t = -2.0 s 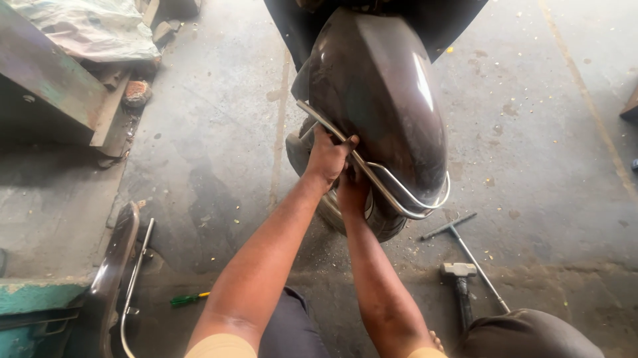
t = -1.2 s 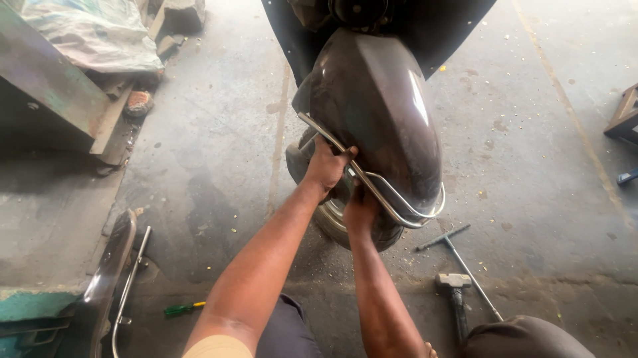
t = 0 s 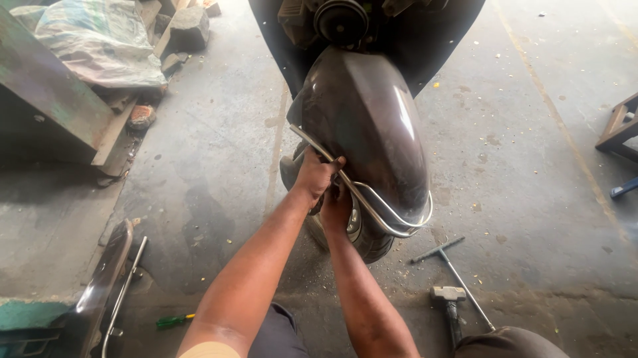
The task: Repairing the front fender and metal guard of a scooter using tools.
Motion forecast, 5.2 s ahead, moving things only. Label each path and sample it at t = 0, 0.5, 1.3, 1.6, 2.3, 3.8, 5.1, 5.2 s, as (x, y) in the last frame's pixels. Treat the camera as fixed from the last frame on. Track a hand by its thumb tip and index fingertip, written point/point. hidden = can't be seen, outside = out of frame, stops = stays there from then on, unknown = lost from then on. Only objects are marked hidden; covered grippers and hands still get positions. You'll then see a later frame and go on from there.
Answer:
steel spanner: hidden hidden hidden hidden hidden (348, 315) (477, 286) (458, 291)
chrome tubular fender guard: (376, 216) (380, 215) (378, 215) (378, 215) (377, 215) (377, 220) (293, 289) (280, 287)
dark brown scooter front fender: (363, 136) (363, 136) (363, 136) (363, 136) (363, 136) (360, 133) (314, 178) (303, 188)
left hand: (343, 159)/(327, 141) (348, 158)/(328, 143) (346, 158)/(315, 145) (345, 158)/(321, 138) (342, 156)/(319, 140) (399, 232)/(382, 248) (244, 253)/(261, 258) (220, 249)/(241, 256)
right hand: (330, 183)/(336, 173) (344, 187)/(339, 185) (333, 184)/(332, 181) (349, 189)/(348, 189) (336, 187)/(333, 183) (373, 318)/(368, 312) (413, 281)/(426, 277) (418, 286)/(432, 289)

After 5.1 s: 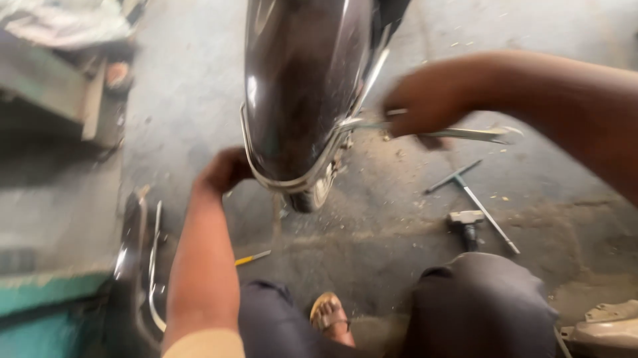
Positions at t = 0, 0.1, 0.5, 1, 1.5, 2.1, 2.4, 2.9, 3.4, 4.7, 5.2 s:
steel spanner: (449, 132) (438, 150) (340, 114) (313, 146) (306, 149) (321, 150) (330, 129) (336, 121) (291, 154) hidden hidden
chrome tubular fender guard: (299, 184) (288, 184) (275, 162) (278, 145) (276, 141) (273, 147) (272, 143) (272, 146) (245, 145) stops
dark brown scooter front fender: (304, 75) (296, 87) (283, 86) (287, 77) (288, 72) (293, 73) (293, 75) (291, 69) (270, 74) (267, 80) (267, 80)
left hand: (251, 155)/(267, 160) (229, 154)/(250, 160) (216, 154)/(238, 153) (265, 148)/(254, 145) (272, 144)/(251, 143) (263, 148)/(242, 144) (253, 150)/(233, 142) (287, 114)/(301, 129) (249, 122)/(269, 132) (256, 135)/(283, 128) (257, 135)/(284, 127)
right hand: (390, 136)/(405, 136) (401, 150)/(417, 154) (323, 134)/(338, 144) (292, 128)/(300, 122) (285, 139)/(297, 121) (304, 124)/(305, 124) (330, 96)/(324, 100) (337, 105)/(328, 109) (307, 114)/(295, 120) (286, 141)/(283, 139) (289, 144)/(285, 140)

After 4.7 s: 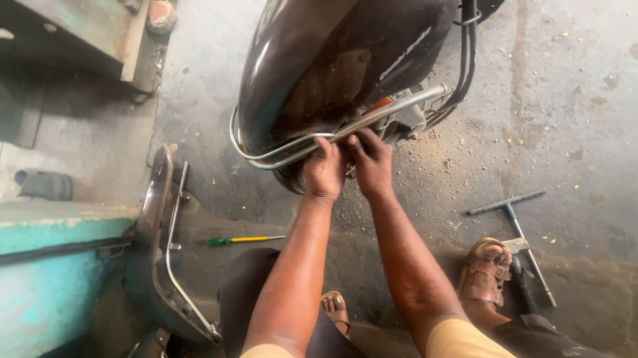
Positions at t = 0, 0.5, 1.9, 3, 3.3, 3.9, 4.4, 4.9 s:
steel spanner: hidden hidden hidden hidden (452, 143) (479, 143) (477, 146) (476, 148)
chrome tubular fender guard: (299, 151) (305, 152) (323, 108) (338, 102) (379, 124) (372, 142) (367, 150) (371, 150)
left hand: (316, 137)/(349, 121) (318, 141)/(352, 125) (307, 127)/(320, 112) (328, 136)/(340, 115) (371, 130)/(381, 109) (391, 136)/(396, 120) (393, 138)/(401, 134) (401, 144)/(404, 134)
right hand: (350, 136)/(346, 131) (353, 140)/(348, 132) (357, 135)/(362, 119) (369, 136)/(365, 121) (409, 132)/(417, 120) (429, 131)/(426, 119) (407, 142)/(405, 137) (409, 145)/(408, 138)

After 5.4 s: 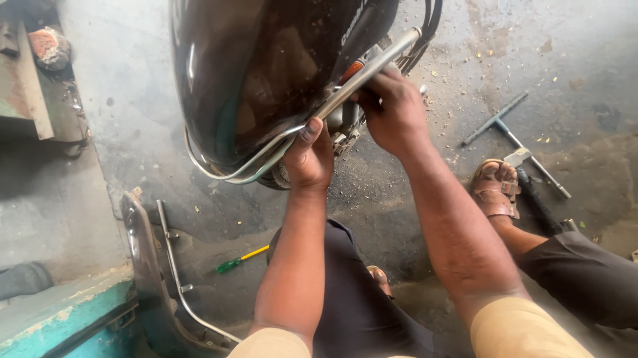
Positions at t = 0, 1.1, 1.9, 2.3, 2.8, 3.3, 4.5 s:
steel spanner: (399, 95) hidden hidden hidden hidden hidden (333, 120)
chrome tubular fender guard: (279, 147) (277, 145) (279, 147) (274, 149) (264, 133) (258, 139) (261, 138)
left hand: (316, 124)/(306, 97) (319, 118)/(318, 115) (319, 124)/(318, 113) (315, 124)/(312, 110) (252, 146)/(255, 132) (244, 150)/(251, 134) (235, 155)/(247, 143)
right hand: (359, 89)/(355, 85) (337, 104)/(334, 100) (344, 113)/(337, 106) (351, 96)/(347, 85) (300, 136)/(297, 127) (290, 136)/(285, 123) (303, 119)/(297, 107)

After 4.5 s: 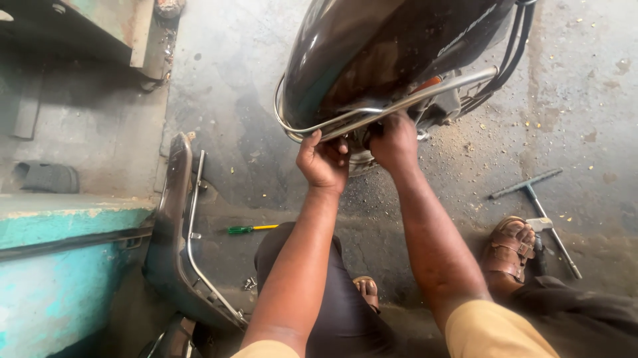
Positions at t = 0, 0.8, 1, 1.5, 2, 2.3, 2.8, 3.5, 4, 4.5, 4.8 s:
left hand: (315, 129)/(326, 125) (312, 129)/(326, 132) (309, 130)/(320, 127) (313, 125)/(323, 130) (318, 126)/(324, 125) (320, 120)/(326, 122) (310, 125)/(313, 129) (313, 122)/(317, 122) (318, 120)/(318, 125) (316, 122)/(319, 123) (320, 115)/(325, 118)
right hand: (374, 127)/(372, 115) (353, 135)/(350, 125) (378, 120)/(374, 114) (350, 132)/(347, 125) (379, 120)/(378, 113) (366, 135)/(361, 119) (361, 126)/(362, 120) (371, 122)/(370, 110) (350, 134)/(346, 124) (376, 122)/(372, 103) (368, 121)/(367, 113)

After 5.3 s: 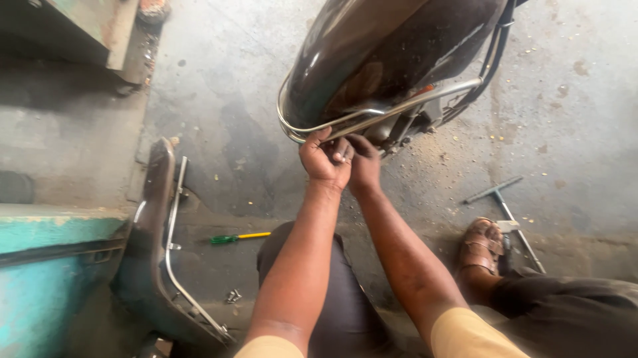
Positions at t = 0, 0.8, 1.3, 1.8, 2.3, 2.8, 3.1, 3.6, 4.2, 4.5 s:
right hand: (345, 144)/(342, 134) (366, 137)/(365, 130) (368, 133)/(368, 117) (346, 136)/(345, 127) (358, 130)/(354, 123) (337, 142)/(336, 133) (372, 130)/(369, 123) (341, 138)/(341, 126) (377, 125)/(377, 113) (359, 138)/(357, 131)

